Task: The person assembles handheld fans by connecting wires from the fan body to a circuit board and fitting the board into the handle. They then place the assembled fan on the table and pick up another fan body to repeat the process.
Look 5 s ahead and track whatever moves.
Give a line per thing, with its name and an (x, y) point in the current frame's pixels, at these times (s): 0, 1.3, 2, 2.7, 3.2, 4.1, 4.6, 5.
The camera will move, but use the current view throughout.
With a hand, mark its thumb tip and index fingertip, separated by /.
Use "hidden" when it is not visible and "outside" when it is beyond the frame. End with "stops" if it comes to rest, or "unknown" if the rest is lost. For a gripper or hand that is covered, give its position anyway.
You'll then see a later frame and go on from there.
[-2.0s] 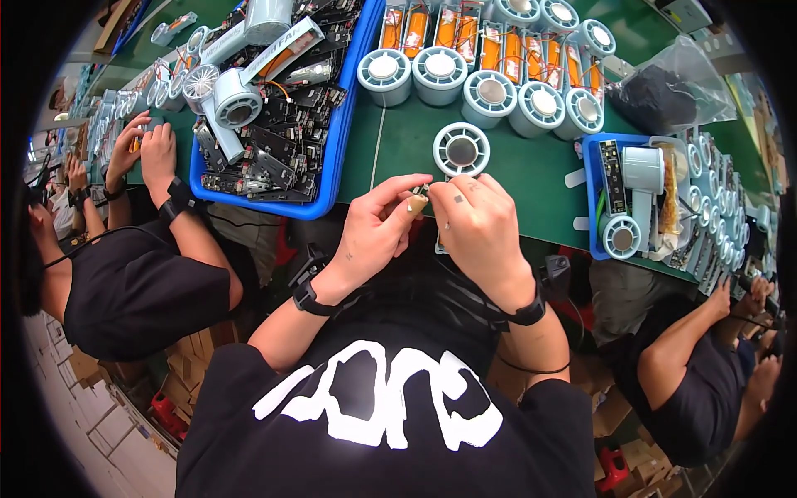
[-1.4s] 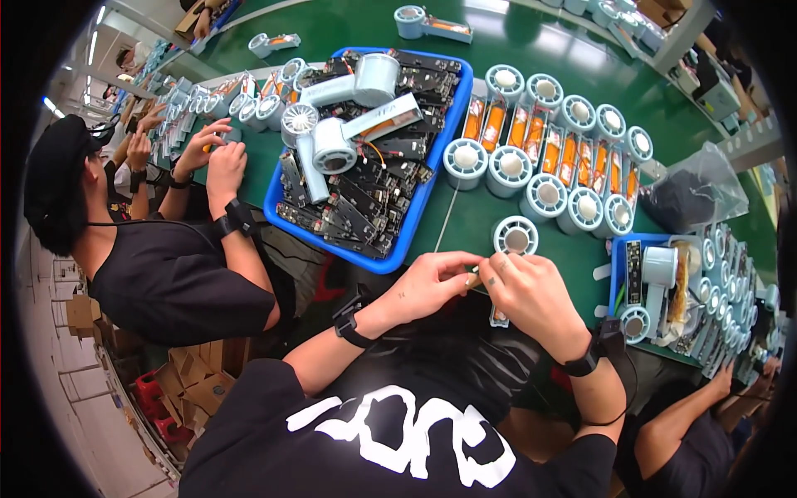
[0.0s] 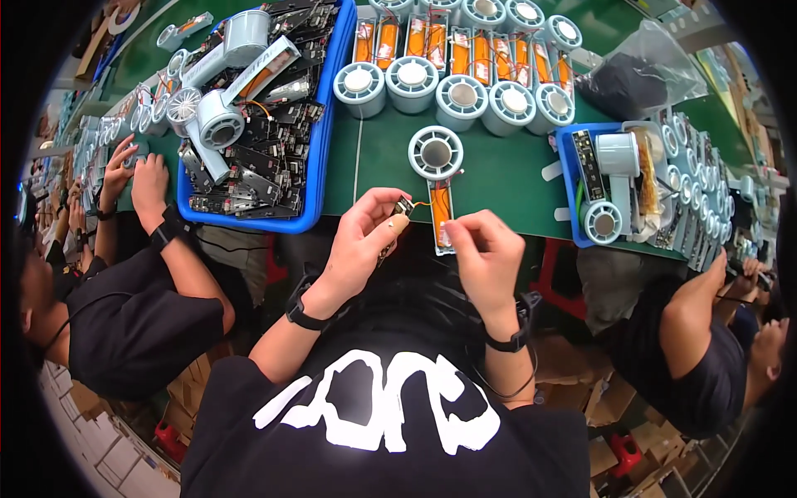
black circuit board: (396, 219) (468, 242) (470, 219) (467, 222) (465, 230) (484, 203) (494, 198) (488, 190)
left hand: (404, 222)/(408, 199) (424, 224)/(440, 210) (441, 217)/(447, 208) (440, 221)/(446, 211) (447, 223)/(451, 212) (432, 237)/(427, 215) (447, 219)/(454, 199) (442, 205)/(446, 195)
right hand: (445, 228)/(451, 221) (452, 241)/(467, 215) (458, 233)/(470, 206) (453, 236)/(466, 211) (456, 242)/(460, 216) (464, 198)/(467, 157) (464, 206)/(469, 180) (473, 209)/(474, 166)

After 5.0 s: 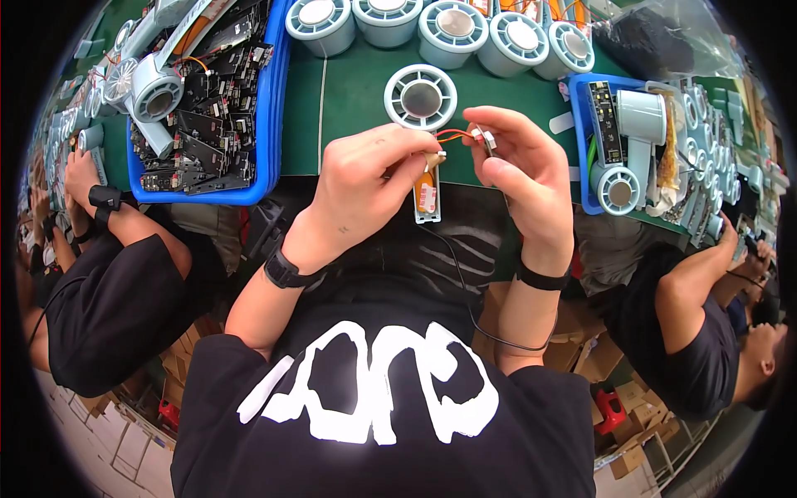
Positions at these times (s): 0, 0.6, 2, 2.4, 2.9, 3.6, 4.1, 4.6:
black circuit board: (487, 142) (474, 173) (487, 164) (466, 145) (471, 140) (465, 132) (470, 176) (464, 189)
left hand: (428, 158)/(433, 146) (440, 170)/(444, 158) (442, 152)/(449, 145) (448, 141)/(448, 131) (436, 145)/(443, 133) (435, 142)/(442, 119) (416, 155)/(417, 136) (412, 150)/(417, 140)
right hand: (466, 164)/(470, 111) (462, 187)/(471, 153) (470, 168)/(469, 137) (462, 156)/(461, 130) (468, 150)/(463, 131) (460, 144)/(455, 122) (459, 146)/(446, 137) (459, 167)/(450, 157)

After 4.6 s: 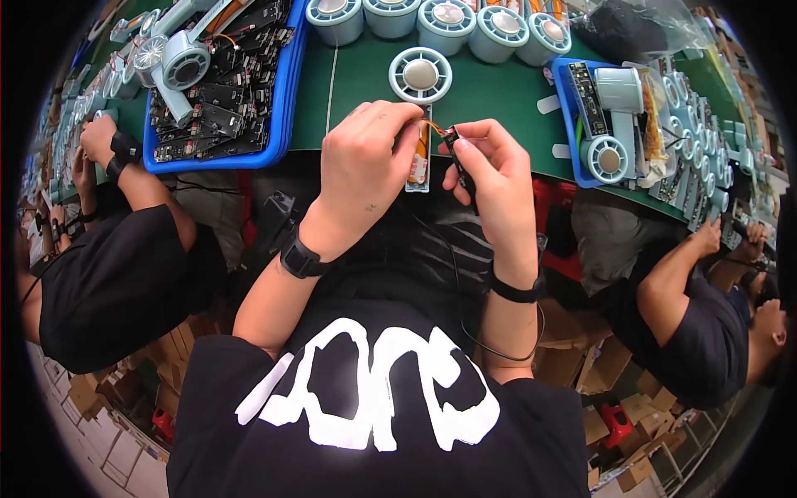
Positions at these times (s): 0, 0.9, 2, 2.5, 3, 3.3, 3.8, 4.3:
light blue handheld fan body: (420, 100) (420, 95) (409, 88) (411, 87) (435, 100) outside outside hidden
black circuit board: (462, 162) (448, 138) (428, 125) (428, 124) hidden hidden hidden hidden
left hand: (414, 124)/(419, 115) (406, 154)/(416, 115) (394, 168)/(417, 116) (397, 173)/(419, 122) (403, 190)/(438, 140) (425, 129)/(446, 107) (436, 128)/(440, 118) (444, 132)/(445, 125)
right hand: (457, 141)/(449, 134) (437, 131)/(444, 111) (428, 129)/(438, 113) (426, 134)/(440, 115) (441, 137)/(473, 118) outside outside outside

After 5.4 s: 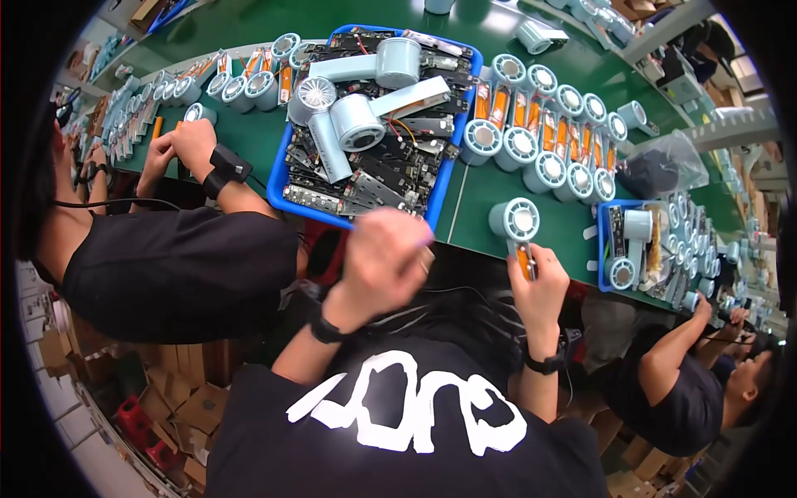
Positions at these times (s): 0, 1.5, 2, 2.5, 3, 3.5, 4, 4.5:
light blue handheld fan body: (518, 232) (506, 199) stops
black circuit board: hidden (471, 240) (460, 236) (455, 237) (461, 254) (472, 262) (460, 229) (459, 239)
left hand: (423, 256)/(430, 240) (478, 232)/(486, 220) (474, 232)/(481, 222) (480, 235)/(480, 238) (483, 252)/(486, 244) (487, 256)/(490, 247) (486, 224)/(485, 233) (478, 231)/(479, 241)
right hand: (515, 256)/(527, 244) (496, 230)/(501, 226) (490, 233)/(498, 224) (499, 241)/(509, 234) (505, 245)/(513, 238) (499, 247)/(499, 237) (500, 253)/(502, 244) (486, 245)/(485, 230)

